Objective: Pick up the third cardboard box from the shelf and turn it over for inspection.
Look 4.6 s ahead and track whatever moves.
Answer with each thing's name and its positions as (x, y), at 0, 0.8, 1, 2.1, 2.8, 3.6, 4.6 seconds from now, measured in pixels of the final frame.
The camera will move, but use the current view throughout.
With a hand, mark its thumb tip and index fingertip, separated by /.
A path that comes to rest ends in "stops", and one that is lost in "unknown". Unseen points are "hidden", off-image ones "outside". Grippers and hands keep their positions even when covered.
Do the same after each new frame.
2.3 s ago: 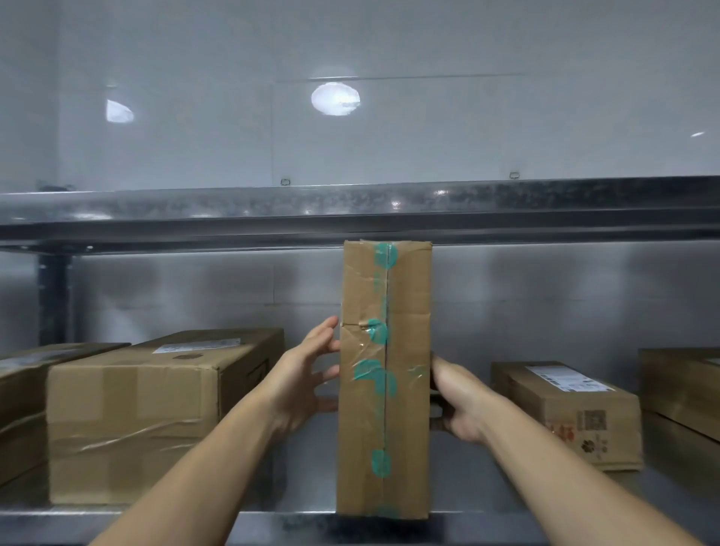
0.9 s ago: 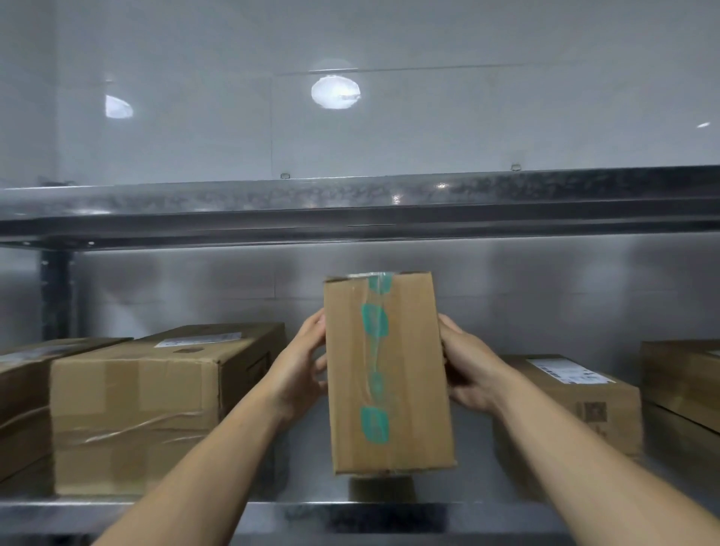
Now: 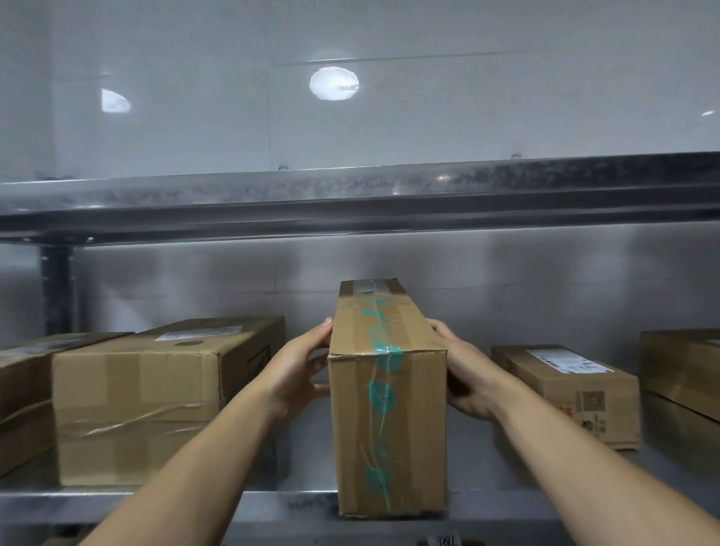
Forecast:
long cardboard box with green-printed tape: (388, 396) (386, 374) (383, 378) (398, 421) (397, 422) (398, 409) (389, 355)
left hand: (338, 315)/(358, 329) (318, 315)/(325, 322) (302, 335)/(316, 370) (350, 372)/(355, 392) (357, 388)/(349, 402) (356, 370)/(356, 391) (318, 300)/(330, 342)
right hand: (411, 329)/(403, 327) (436, 323)/(411, 335) (440, 333)/(410, 350) (425, 364)/(429, 388) (416, 389)/(423, 397) (419, 361)/(430, 387) (464, 272)/(441, 308)

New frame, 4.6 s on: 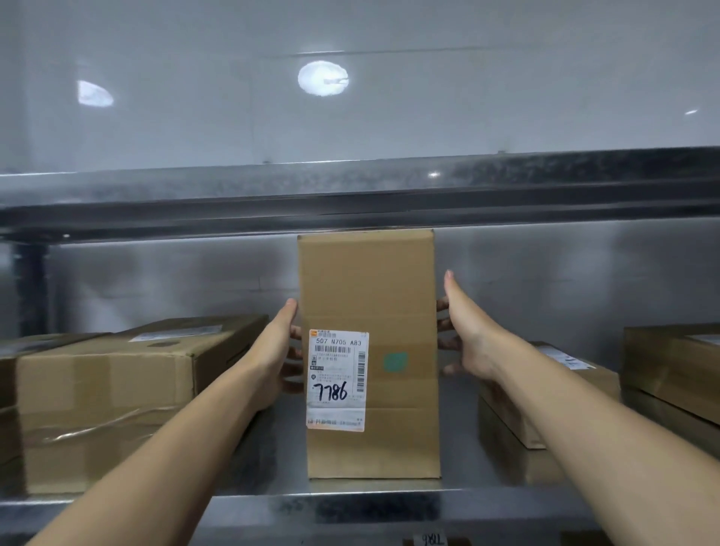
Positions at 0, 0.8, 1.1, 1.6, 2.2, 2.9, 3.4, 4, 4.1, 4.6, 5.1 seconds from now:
long cardboard box with green-printed tape: (370, 355) (368, 359) (369, 359) (367, 326) (384, 407) (382, 421) (388, 416) (380, 406) (374, 410) (375, 425) (381, 429)
left hand: (297, 299)/(310, 341) (317, 248)/(311, 259) (314, 248)/(311, 259) (307, 258)/(328, 281) (331, 351)/(327, 385) (342, 392)/(342, 405) (330, 363)/(323, 394) (333, 337)/(350, 360) (342, 332)/(350, 357) (361, 341)/(363, 367) (368, 348)/(365, 368)
right hand: (446, 270)/(423, 307) (399, 250)/(401, 252) (398, 250)/(397, 252) (419, 254)/(416, 272) (419, 330)/(420, 359) (406, 393)/(412, 404) (417, 384)/(419, 396) (418, 380)/(404, 369) (407, 360)/(406, 383) (371, 340)/(386, 362) (380, 353)/(393, 368)

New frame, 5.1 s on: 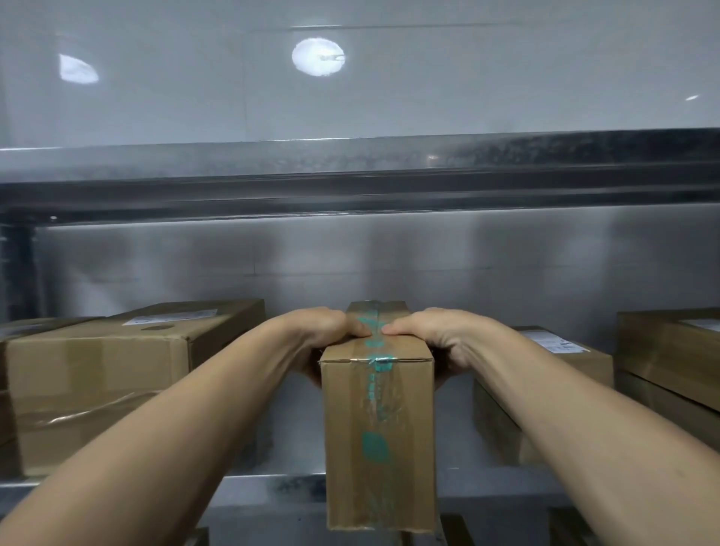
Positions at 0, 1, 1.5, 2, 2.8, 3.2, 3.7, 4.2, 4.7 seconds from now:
long cardboard box with green-printed tape: (378, 411) (372, 322) (379, 350) (378, 349) (376, 284) (379, 332) (374, 393) (371, 398) (400, 388)
left hand: (365, 331)/(363, 351) (312, 255)/(344, 314) (323, 260)/(337, 331) (354, 229)/(345, 236) (349, 222)/(354, 236) (319, 264)/(338, 315) (358, 320)/(358, 347) (349, 339)/(341, 353) (328, 360)/(317, 391)
right hand: (378, 336)/(390, 351) (424, 254)/(395, 269) (431, 240)/(406, 282) (377, 222)/(388, 245) (392, 215)/(393, 228) (428, 272)/(403, 294) (380, 314)/(383, 346) (376, 334)/(382, 352) (438, 333)/(432, 345)

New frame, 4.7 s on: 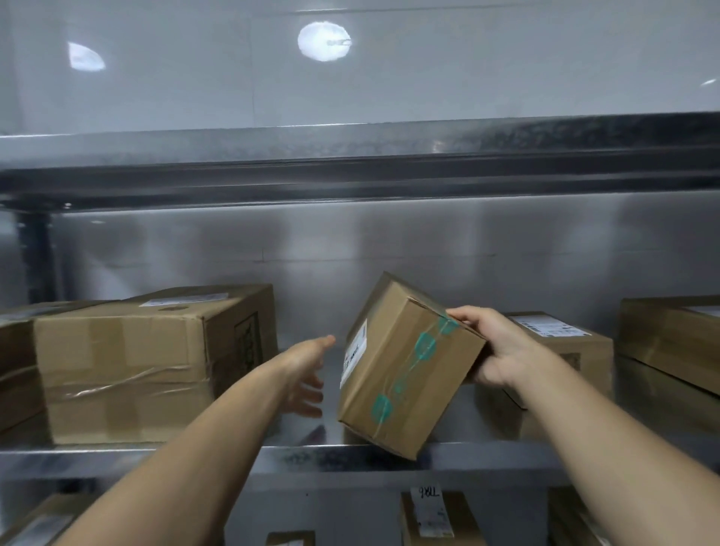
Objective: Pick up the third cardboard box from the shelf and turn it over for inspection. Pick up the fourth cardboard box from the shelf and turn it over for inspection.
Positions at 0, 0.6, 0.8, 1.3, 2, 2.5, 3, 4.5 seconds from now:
long cardboard box with green-printed tape: (405, 367) (389, 375) (383, 375) (366, 379) stops
left hand: (336, 341)/(325, 370) (332, 343)/(343, 366) (331, 341)/(336, 359) (312, 352)/(318, 368) (341, 291)/(337, 304) (408, 303)/(404, 316) (481, 287)/(479, 302) (496, 317)/(499, 323)
right hand: (442, 316)/(436, 327) (440, 341)/(436, 357) (430, 336)/(419, 358) (402, 345)/(394, 359) (430, 327)/(426, 342) (484, 324)/(482, 340) (552, 313)/(551, 328) (617, 308)/(608, 320)

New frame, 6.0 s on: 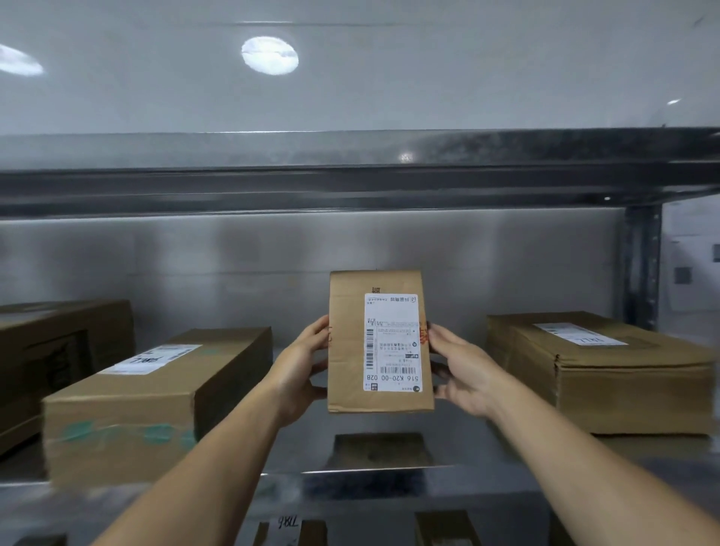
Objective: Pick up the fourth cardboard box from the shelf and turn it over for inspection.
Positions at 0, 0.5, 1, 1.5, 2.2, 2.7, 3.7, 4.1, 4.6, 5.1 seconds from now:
small cardboard box with red print and QR code: (379, 341) (378, 350) (372, 337) (371, 333) (365, 348) (370, 337) (361, 351) (365, 350) (357, 357) (360, 337)
left hand: (330, 328)/(340, 315) (325, 318)/(329, 328) (320, 306)/(331, 311) (322, 317)/(332, 313) (317, 315)/(325, 322) (307, 315)/(309, 318) (326, 316)/(332, 320) (310, 318)/(326, 325) (320, 323)/(337, 338) (316, 321)/(332, 319)
right hand: (423, 334)/(414, 326) (432, 318)/(417, 324) (423, 294)/(401, 305) (421, 305)/(406, 309) (406, 310)/(401, 323) (420, 329)/(415, 315) (388, 334)/(388, 358) (393, 340)/(391, 352) (387, 320)/(383, 331) (400, 327)/(390, 330)

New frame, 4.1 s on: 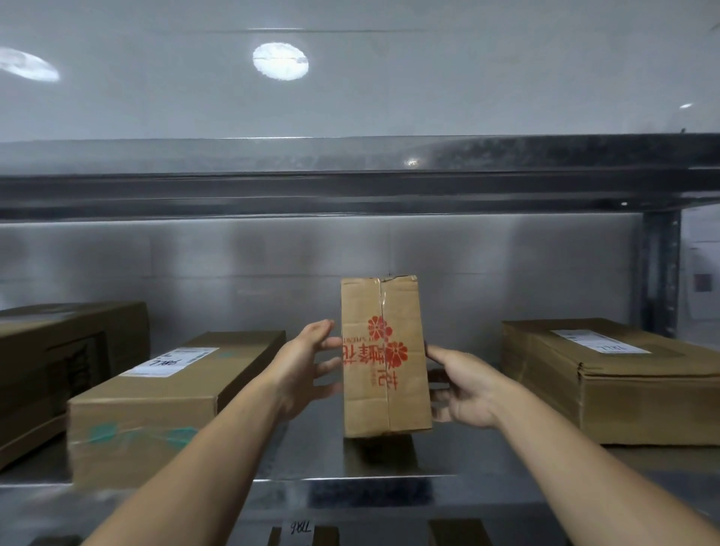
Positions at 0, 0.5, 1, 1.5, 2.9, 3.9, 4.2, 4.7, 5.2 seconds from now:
small cardboard box with red print and QR code: (385, 356) (377, 362) (379, 342) (383, 369) (388, 392) (397, 408) (397, 403) (387, 363) (395, 386)
left hand: (329, 323)/(344, 329) (339, 327)/(356, 343) (336, 326)/(351, 324) (348, 320)/(356, 325) (347, 353)/(353, 369) (362, 367)/(360, 385) (364, 361)/(362, 384) (333, 290)/(344, 329) (355, 296)/(349, 333)
right hand: (412, 345)/(409, 358) (408, 325)/(402, 336) (419, 333)/(408, 336) (429, 324)/(412, 336) (434, 362)/(434, 382) (409, 369)/(420, 382) (409, 362)/(416, 380) (427, 301)/(427, 340) (415, 292)/(413, 330)

